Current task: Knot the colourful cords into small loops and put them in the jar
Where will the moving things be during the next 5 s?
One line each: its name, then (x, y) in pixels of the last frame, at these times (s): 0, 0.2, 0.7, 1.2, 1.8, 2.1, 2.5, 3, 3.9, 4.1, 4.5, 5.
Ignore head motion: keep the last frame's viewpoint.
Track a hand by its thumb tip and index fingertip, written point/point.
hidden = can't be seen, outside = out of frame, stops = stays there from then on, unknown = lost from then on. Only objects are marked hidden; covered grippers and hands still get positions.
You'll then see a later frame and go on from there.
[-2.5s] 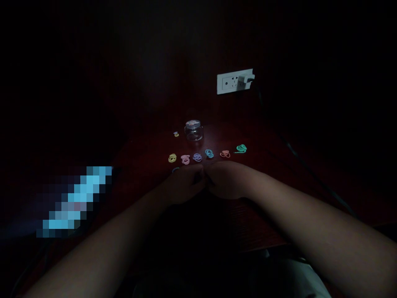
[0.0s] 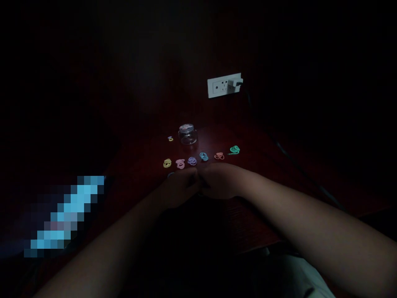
short green cord: hidden hidden (204, 194) (206, 193) (208, 193) (214, 195) (202, 179) (200, 171) (199, 173) (199, 172) (199, 174) (201, 175)
left hand: (203, 182)/(203, 184) (203, 181)/(201, 185) (201, 184)/(200, 186) (198, 177)/(197, 181) (204, 193)/(200, 199) (209, 197)/(207, 199) (197, 179)/(198, 181) (199, 174)/(200, 177) stops
right hand: (202, 191)/(202, 186) (204, 189)/(201, 187) (208, 191)/(206, 190) (203, 178)/(203, 178) (208, 191)/(207, 191) (215, 191)/(209, 195) (210, 183)/(208, 183) (201, 179)/(203, 179) (199, 175)/(206, 178) stops

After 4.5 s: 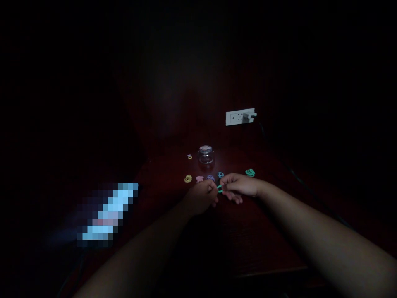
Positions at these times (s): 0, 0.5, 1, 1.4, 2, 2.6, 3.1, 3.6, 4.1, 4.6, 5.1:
right hand: (220, 189)/(224, 193) (221, 191)/(225, 192) (223, 192)/(224, 193) (224, 194)/(224, 192) (227, 193)/(224, 193) (225, 197)/(224, 195) stops

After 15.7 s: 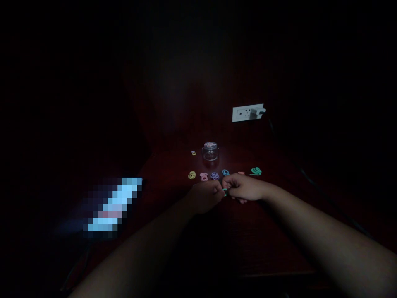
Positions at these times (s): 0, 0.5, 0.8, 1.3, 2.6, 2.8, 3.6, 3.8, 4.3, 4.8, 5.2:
left hand: (224, 194)/(221, 197) (225, 195)/(221, 197) (225, 195)/(221, 198) (225, 195)/(220, 198) (227, 200)/(221, 201) (228, 201)/(223, 201) (228, 201)/(223, 202) (227, 200)/(222, 202) (225, 188)/(218, 192) (223, 186)/(216, 190) (220, 184)/(214, 188)

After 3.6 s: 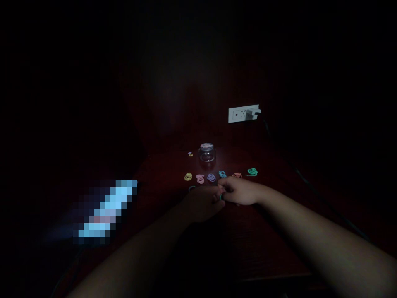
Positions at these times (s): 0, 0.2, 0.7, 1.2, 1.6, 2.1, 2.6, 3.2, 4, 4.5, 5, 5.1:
short green cord: (221, 196) (222, 196) (218, 190) (218, 189) (216, 187) (216, 188) hidden hidden hidden hidden hidden hidden
left hand: (223, 203)/(219, 204) (223, 202)/(218, 204) (220, 190)/(214, 194) (219, 188)/(212, 192) (215, 186)/(210, 190) (214, 188)/(210, 190) (220, 198)/(216, 200) (221, 199)/(222, 200) (221, 201)/(222, 199) (220, 201)/(225, 197) stops
right hand: (224, 197)/(222, 197) (225, 197)/(223, 196) (223, 196)/(223, 195) (223, 196)/(223, 196) (224, 197)/(224, 196) (224, 197)/(223, 196) (225, 198)/(224, 197) (222, 199)/(220, 199) (225, 202)/(218, 203) stops

